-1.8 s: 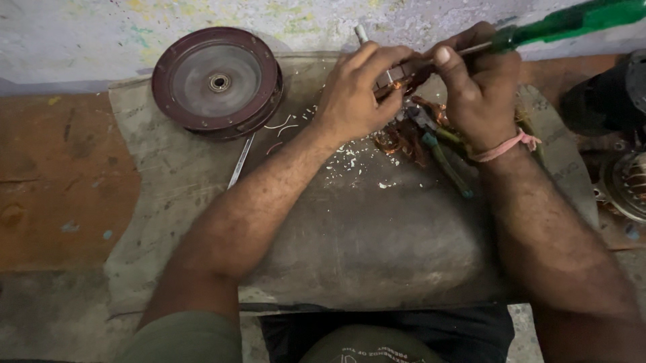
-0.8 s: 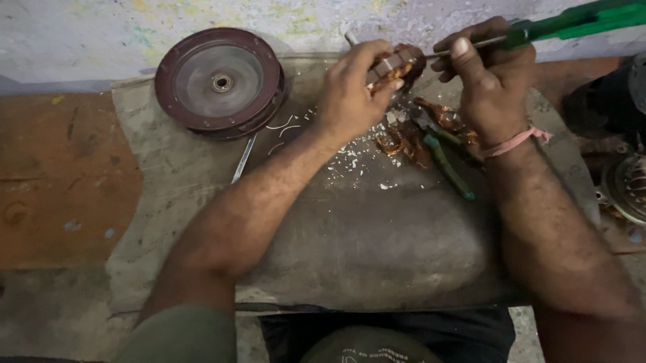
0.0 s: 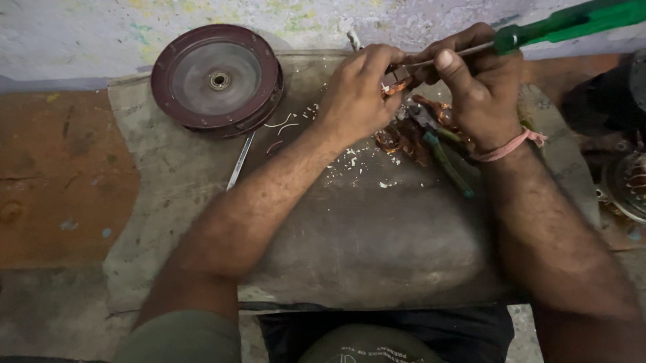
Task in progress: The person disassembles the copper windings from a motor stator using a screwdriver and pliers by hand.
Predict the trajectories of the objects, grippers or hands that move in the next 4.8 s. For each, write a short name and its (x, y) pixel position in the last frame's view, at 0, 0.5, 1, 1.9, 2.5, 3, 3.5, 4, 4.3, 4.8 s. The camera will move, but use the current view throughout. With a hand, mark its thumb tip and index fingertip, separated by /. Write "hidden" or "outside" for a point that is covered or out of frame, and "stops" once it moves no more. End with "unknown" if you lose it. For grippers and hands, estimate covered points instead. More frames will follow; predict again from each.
motor stator with copper windings and shaft: (400, 78) (404, 77) (404, 79) (400, 78) (398, 74) (405, 81) (389, 69) (390, 73) (399, 82) (394, 70)
green-handled screwdriver: (525, 35) (495, 28) (512, 28) (487, 67) (526, 39) (493, 28) (539, 37) (500, 67) (496, 57) (524, 37)
left hand: (398, 91)/(396, 55) (401, 91)/(401, 60) (399, 94)/(404, 60) (405, 86)/(411, 63) (397, 85)/(400, 56) (405, 95)/(409, 69) (392, 78)/(388, 42) (396, 83)/(398, 51) (400, 94)/(405, 56) (393, 86)/(399, 42)
right hand: (439, 51)/(441, 61) (422, 53)/(430, 60) (432, 48)/(435, 56) (423, 73)/(434, 75) (446, 44)/(455, 54) (430, 51)/(429, 65) (452, 44)/(458, 53) (421, 64)/(425, 64) (428, 66)/(434, 72) (444, 49)/(447, 59)

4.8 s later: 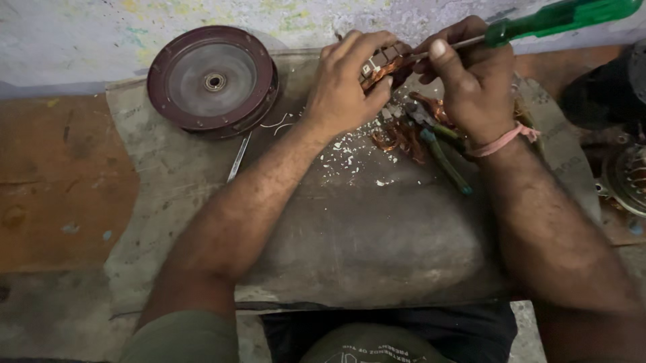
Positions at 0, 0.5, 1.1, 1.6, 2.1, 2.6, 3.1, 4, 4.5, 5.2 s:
motor stator with copper windings and shaft: (387, 66) (388, 70) (388, 73) (393, 76) (387, 70) (388, 68) (387, 68) (392, 72) (396, 78) (390, 73)
green-handled screwdriver: (515, 30) (504, 52) (491, 55) (494, 23) (510, 43) (451, 51) (492, 47) (492, 43) (487, 67) (499, 39)
left hand: (386, 82)/(391, 38) (399, 80)/(386, 54) (406, 80)/(388, 56) (403, 88)/(391, 64) (403, 79)/(384, 55) (401, 77)/(388, 49) (403, 80)/(386, 48) (404, 86)/(390, 53) (402, 92)/(393, 56) (405, 89)/(390, 50)
right hand: (435, 44)/(439, 53) (421, 53)/(427, 52) (411, 53)/(419, 59) (429, 49)/(426, 55) (428, 45)/(433, 47) (408, 66)/(414, 67) (411, 52)/(417, 51) (411, 53)/(413, 52) (413, 45)/(419, 48) (420, 48)/(421, 53)

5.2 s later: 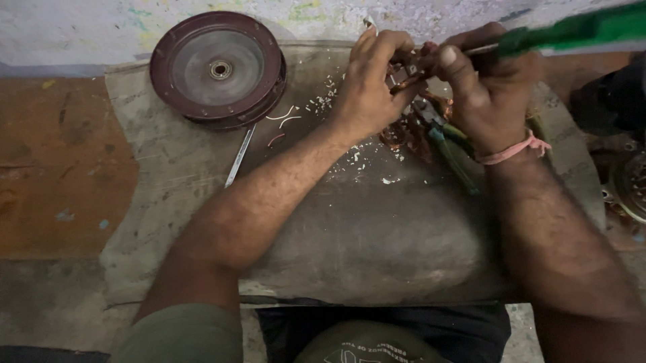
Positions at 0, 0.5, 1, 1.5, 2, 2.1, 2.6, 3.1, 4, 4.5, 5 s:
motor stator with copper windings and shaft: (408, 70) (410, 68) (419, 58) (409, 56) (405, 67) (406, 65) (409, 69) (409, 72) (394, 60) (394, 64) (389, 54)
green-handled screwdriver: (530, 39) (531, 26) (550, 56) (540, 66) (555, 34) (553, 36) (552, 37) (552, 18) (468, 53) (459, 58) (459, 58)
left hand: (422, 86)/(410, 45) (416, 81)/(412, 49) (421, 80)/(408, 26) (407, 68)/(390, 47) (408, 80)/(411, 28) (406, 81)/(412, 39) (403, 80)/(415, 44) (405, 87)/(422, 48) (407, 63)/(388, 44) (389, 39)/(381, 37) (389, 35)/(374, 34)
right hand: (446, 44)/(446, 50) (445, 51)/(449, 61) (477, 20)/(467, 15) (473, 30)/(462, 9) (455, 42)/(453, 48) (452, 41)/(453, 48) (450, 40)/(455, 47) (455, 33)/(457, 47) (480, 48)/(486, 50) (439, 57)/(450, 32) (401, 65)/(419, 52)

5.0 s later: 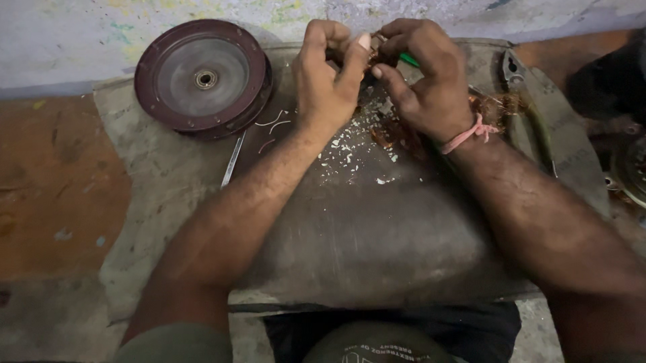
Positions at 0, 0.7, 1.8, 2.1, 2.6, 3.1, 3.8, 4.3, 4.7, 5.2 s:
motor stator with copper windings and shaft: (363, 58) (365, 65) (372, 68) (370, 67) (374, 70) (374, 70) (371, 76) (371, 69) stops
small copper wire coil: hidden hidden hidden (387, 56) (405, 44) (403, 44) (389, 56) (392, 59) stops
left hand: (361, 40)/(346, 39) (368, 39)/(366, 44) (368, 40)/(368, 48) (366, 40)/(367, 47) (369, 39)/(371, 33) (368, 40)/(377, 29) (371, 44)/(380, 31) (371, 43)/(381, 32) (376, 50)/(386, 37) (367, 44)/(377, 31)
right hand: (376, 69)/(392, 55) (381, 65)/(397, 57) (385, 75)/(395, 67) (378, 86)/(403, 52) (401, 54)/(407, 44) (392, 60)/(403, 41) (393, 53)/(402, 53) (370, 83)/(391, 76) (387, 84)/(400, 84) (418, 69)/(410, 13)

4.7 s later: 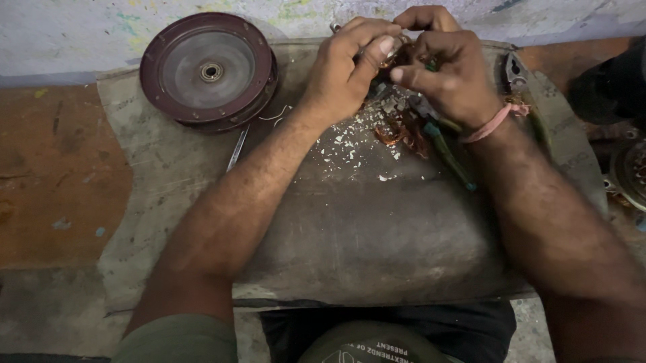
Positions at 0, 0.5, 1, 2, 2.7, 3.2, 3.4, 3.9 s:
motor stator with copper windings and shaft: (386, 63) (383, 63) (379, 60) (367, 61) (379, 56) (389, 66) (398, 79) (382, 100)
green-handled screwdriver: (431, 65) (431, 65) (431, 65) (431, 65) (453, 63) outside (528, 7) (491, 46)
small copper wire coil: (406, 53) (407, 49) (408, 43) (436, 82) (437, 102) (437, 102) (437, 102) hidden
left hand: (386, 42)/(396, 29) (377, 36)/(387, 22) (387, 52)/(390, 21) (353, 20)/(366, 8) (388, 62)/(375, 29) (381, 89)/(373, 64) (385, 86)/(388, 74) (382, 79)/(354, 67)
right hand: (397, 77)/(410, 77) (431, 61)/(424, 3) (414, 55)/(422, 50) (441, 85)/(440, 78) (469, 66)/(469, 60) (509, 15)/outside (495, 15)/(504, 6) (459, 66)/(467, 65)

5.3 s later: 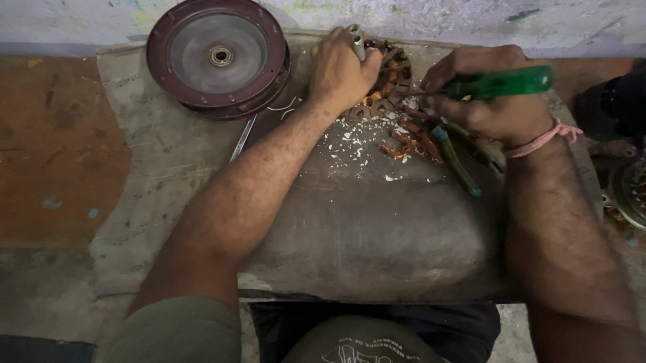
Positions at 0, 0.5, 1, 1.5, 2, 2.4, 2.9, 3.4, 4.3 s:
green-handled screwdriver: (472, 88) (435, 63) (470, 76) (429, 83) (463, 73) (462, 75) (538, 37) (467, 84) (527, 36)
left hand: (375, 54)/(361, 50) (375, 52)/(362, 44) (377, 53)/(361, 50) (379, 53)/(358, 27) (379, 51)/(363, 39) stops
right hand: (439, 102)/(441, 99) (414, 78)/(415, 79) (434, 92)/(430, 81) (414, 98)/(415, 91) (426, 87)/(430, 79) (432, 89)/(432, 78) (499, 27)/(507, 27) (419, 83)/(430, 85) (471, 38)/(474, 35)

